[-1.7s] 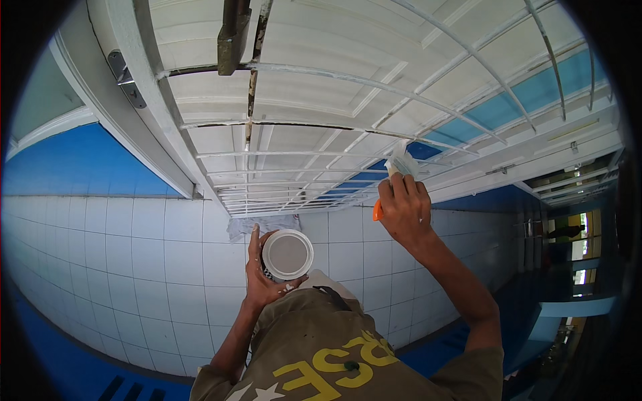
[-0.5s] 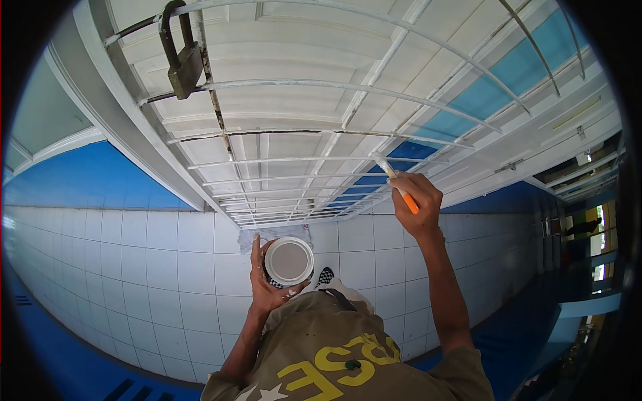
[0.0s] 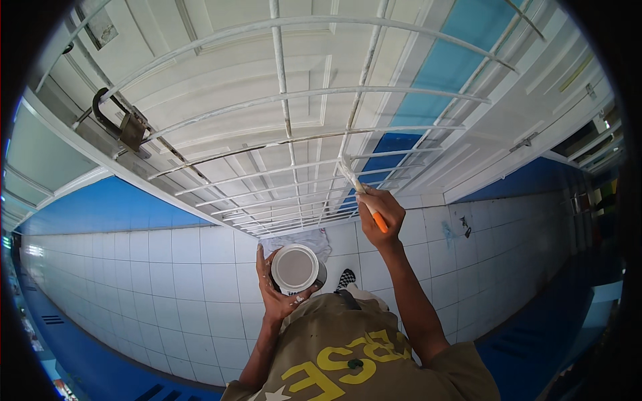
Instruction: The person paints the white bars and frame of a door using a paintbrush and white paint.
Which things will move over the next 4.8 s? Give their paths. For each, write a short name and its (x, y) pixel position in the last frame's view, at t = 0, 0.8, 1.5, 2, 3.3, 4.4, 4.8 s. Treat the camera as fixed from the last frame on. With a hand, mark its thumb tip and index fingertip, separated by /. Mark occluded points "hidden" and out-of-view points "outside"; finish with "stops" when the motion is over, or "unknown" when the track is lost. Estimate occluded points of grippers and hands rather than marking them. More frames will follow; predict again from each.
paintbrush with orange-tipped handle: (361, 191) (421, 186) (353, 190) (391, 190) (380, 179) (379, 178) (357, 178)
open can of white paint: (298, 270) (308, 272) (316, 276) (318, 277) (300, 263) (278, 265) (263, 268)
left hand: (314, 289)/(257, 246) (327, 286)/(262, 254) (334, 289)/(266, 261) (340, 288)/(270, 265) (315, 283)/(259, 238) (295, 286)/(244, 240) (281, 288)/(232, 242)
right hand: (363, 199)/(365, 193) (413, 192)/(419, 190) (359, 189)/(360, 186) (391, 195)/(396, 192) (389, 187)/(397, 185) (365, 190)/(373, 184) (349, 193)/(357, 188)

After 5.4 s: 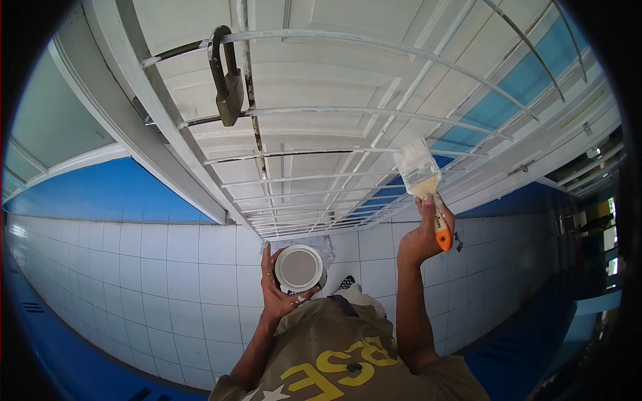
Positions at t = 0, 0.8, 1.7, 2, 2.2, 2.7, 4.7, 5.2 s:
paintbrush with orange-tipped handle: (428, 191) (410, 196) (430, 191) (469, 191) (450, 192) (484, 192) (460, 190) (453, 189)
open can of white paint: (300, 270) (298, 274) (301, 279) (310, 276) (318, 276) (349, 278) (360, 284) (365, 286)
left hand: (318, 291)/(266, 242) (312, 295)/(263, 247) (317, 298)/(263, 252) (325, 297)/(269, 251) (333, 294)/(274, 253) (367, 292)/(305, 255) (375, 299)/(321, 265) (380, 302)/(328, 264)
right hand: (421, 201)/(427, 201) (418, 202)/(424, 202) (440, 196)/(443, 196) (470, 196)/(468, 195) (459, 198)/(460, 197) (481, 197)/(480, 198) (459, 201)/(461, 195) (460, 194)/(460, 195)

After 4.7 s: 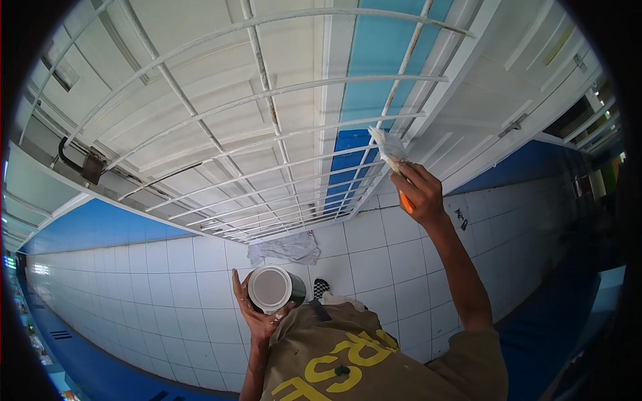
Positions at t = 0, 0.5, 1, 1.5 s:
paintbrush with orange-tipped handle: (395, 166) (393, 166) (398, 168) (376, 173)
open can of white paint: (275, 290) (279, 292) (282, 293) (289, 290)
left hand: (294, 305)/(232, 271) (296, 309)/(237, 271) (297, 309)/(237, 271) (304, 306)/(245, 266)

